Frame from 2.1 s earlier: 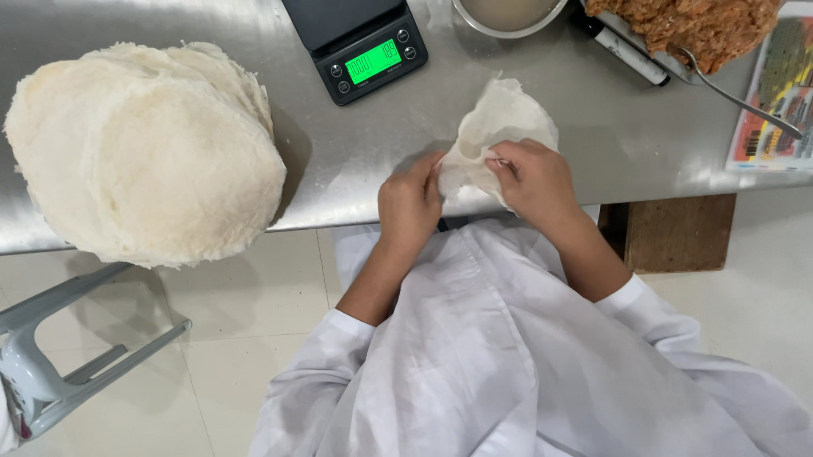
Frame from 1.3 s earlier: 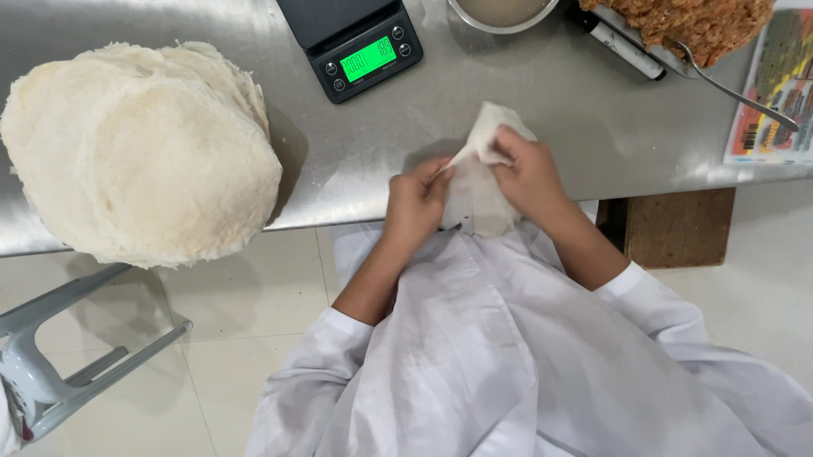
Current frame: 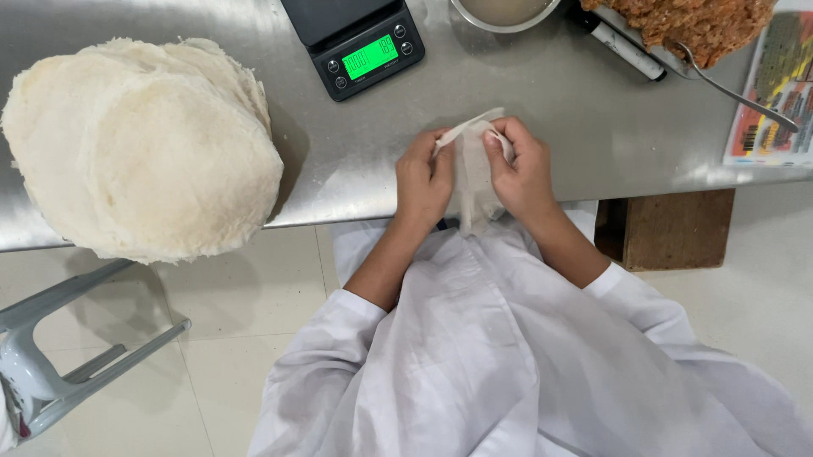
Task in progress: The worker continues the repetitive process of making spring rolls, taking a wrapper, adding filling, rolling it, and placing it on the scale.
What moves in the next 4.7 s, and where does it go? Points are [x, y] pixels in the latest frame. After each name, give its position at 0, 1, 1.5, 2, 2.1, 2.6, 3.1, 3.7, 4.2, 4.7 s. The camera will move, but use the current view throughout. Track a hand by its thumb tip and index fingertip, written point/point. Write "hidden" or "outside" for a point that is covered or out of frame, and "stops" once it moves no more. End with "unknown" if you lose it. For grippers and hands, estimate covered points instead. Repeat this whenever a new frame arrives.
thin round spring roll wrapper: [475, 165] [550, 155] [466, 142] [475, 135] [473, 137] [474, 134] [474, 134] [474, 134] [474, 134] [474, 124]
thin round spring roll wrapper: [457, 142] [168, 146] [193, 155] stops
metal fork: [724, 91] [724, 91] [724, 91] [724, 91] [714, 84] [716, 67] [720, 51] [545, 177] [667, 165] [706, 85]
left hand: [445, 138]/[452, 128] [172, 114]/[91, 105] [426, 158]/[419, 136] [425, 141]/[418, 120] [479, 151]/[474, 131] [514, 177]/[503, 128] [507, 207]/[504, 165] [459, 205]/[461, 201] [472, 203]/[474, 195] [479, 168]/[472, 159]
right hand: [494, 131]/[482, 135] [554, 144]/[544, 139] [526, 141]/[525, 124] [734, 93]/[753, 76] [701, 94]/[716, 70] [708, 66]/[716, 57] [754, 60]/[715, 49] [548, 179]/[542, 170] [634, 140]/[637, 137] [487, 171]/[480, 154]

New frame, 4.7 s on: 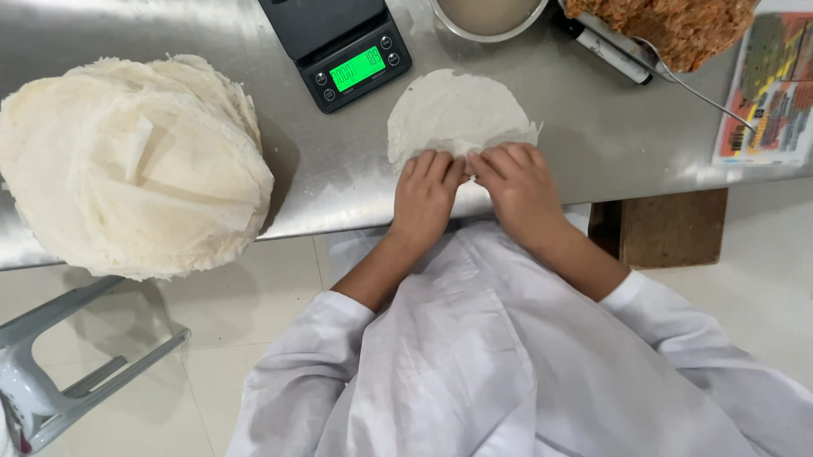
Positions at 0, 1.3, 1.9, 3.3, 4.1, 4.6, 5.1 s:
thin round spring roll wrapper: [462, 129] [482, 127] [460, 126] [457, 135] stops
left hand: [468, 173]/[462, 163] [455, 167]/[483, 158] [441, 170]/[455, 147] [457, 176]/[466, 151] [455, 160]/[466, 145] [450, 156]/[464, 140] [441, 156]/[442, 139]
right hand: [476, 176]/[469, 159] [514, 161]/[512, 149] [475, 165]/[464, 154] [504, 68]/[486, 21] [474, 119]/[432, 112] [523, 139]/[479, 116] [472, 153]/[466, 145]

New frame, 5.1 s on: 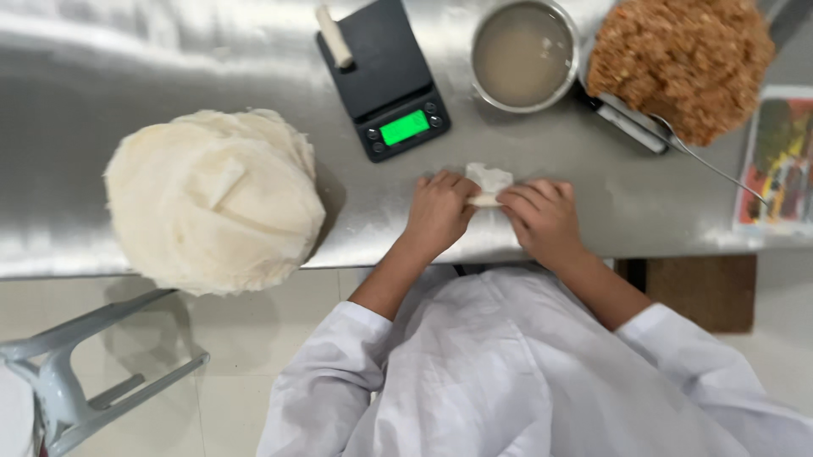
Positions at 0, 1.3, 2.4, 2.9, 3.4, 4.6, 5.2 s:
thin round spring roll wrapper: [486, 189] [488, 172] [341, 23] [353, 38] stops
thin round spring roll wrapper: [249, 209] [249, 209] [249, 209] [252, 198] [471, 206] [492, 198] [491, 197]
metal fork: [705, 163] [705, 163] [705, 163] [705, 163] [705, 163] [750, 126] [707, 151]
left hand: [473, 207]/[475, 192] [474, 189]/[460, 155] [329, 45]/[322, 30] [302, 218]/[277, 201] [411, 193]/[414, 177] [540, 225]/[539, 185] [492, 262]/[503, 241]
right hand: [501, 207]/[497, 199] [511, 161]/[506, 145] [344, 35]/[357, 42] [464, 203]/[456, 197] [528, 198]/[535, 164] [806, 154]/[751, 118] [701, 150]/[706, 143]

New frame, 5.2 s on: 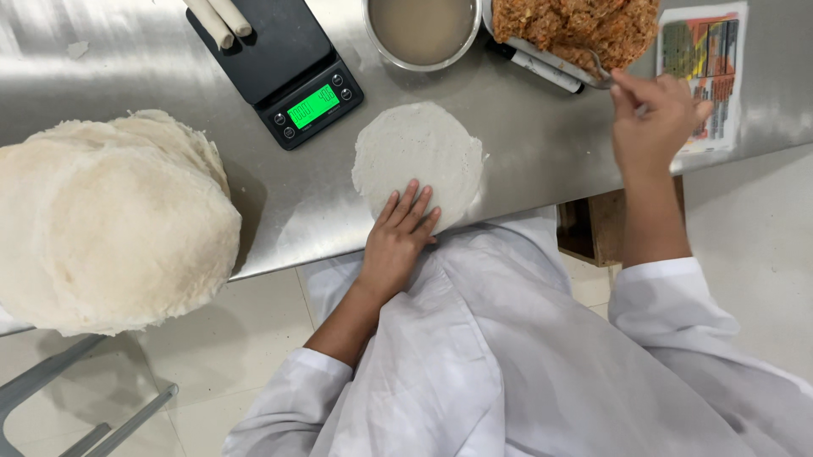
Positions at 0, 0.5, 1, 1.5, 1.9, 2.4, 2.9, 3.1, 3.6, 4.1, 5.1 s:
thin round spring roll wrapper: [418, 166] [418, 166] [418, 166] [418, 166] [418, 166] [417, 153] [418, 151] [414, 156] [435, 155] [421, 151] [416, 144]
metal fork: [617, 84] [466, 202] [633, 108] [632, 135] [600, 170] [619, 99] stops
left hand: [433, 234]/[440, 210] [416, 229]/[414, 229] [412, 226]/[417, 208] [416, 225]/[412, 193] [422, 221]/[425, 221] [431, 196]/[423, 189] [398, 186]/[390, 164] [375, 207]/[378, 196] [417, 193]/[437, 186] [413, 198]/[428, 204] [407, 170]/[420, 159]
right hand: [612, 84]/[616, 77] [475, 200]/[461, 201] [648, 100]/[635, 105] [622, 137]/[624, 125] [575, 136]/[589, 161] [441, 196]/[434, 187] [424, 191]/[414, 188] [427, 190]/[412, 186] [470, 183]/[467, 174] [440, 194]/[431, 181] [441, 167]/[424, 154]

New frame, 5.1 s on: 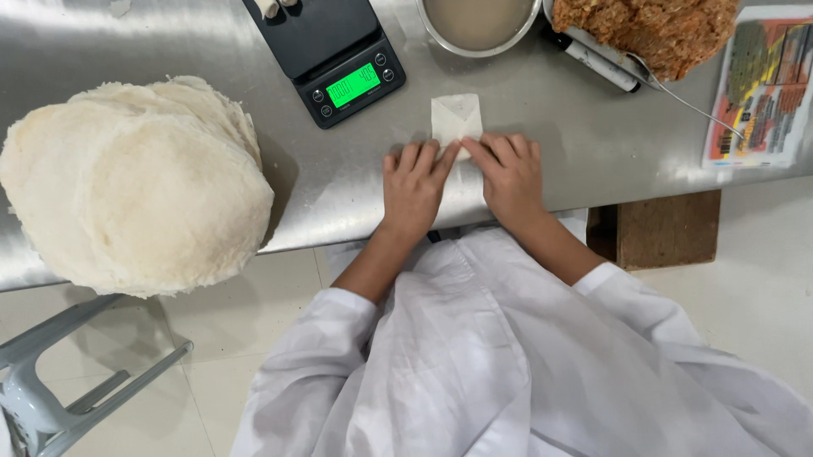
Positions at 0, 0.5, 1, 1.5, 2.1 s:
thin round spring roll wrapper: [456, 129] [453, 146] [453, 150] [456, 154] [461, 150]
left hand: [443, 156]/[457, 146] [459, 177]/[463, 169] [448, 199]/[464, 164] [452, 172]/[462, 159] [457, 169]/[462, 156]
right hand: [478, 155]/[461, 140] [467, 160]/[473, 159] [540, 77]/[510, 27] [468, 144]/[431, 143] [510, 153]/[484, 131]

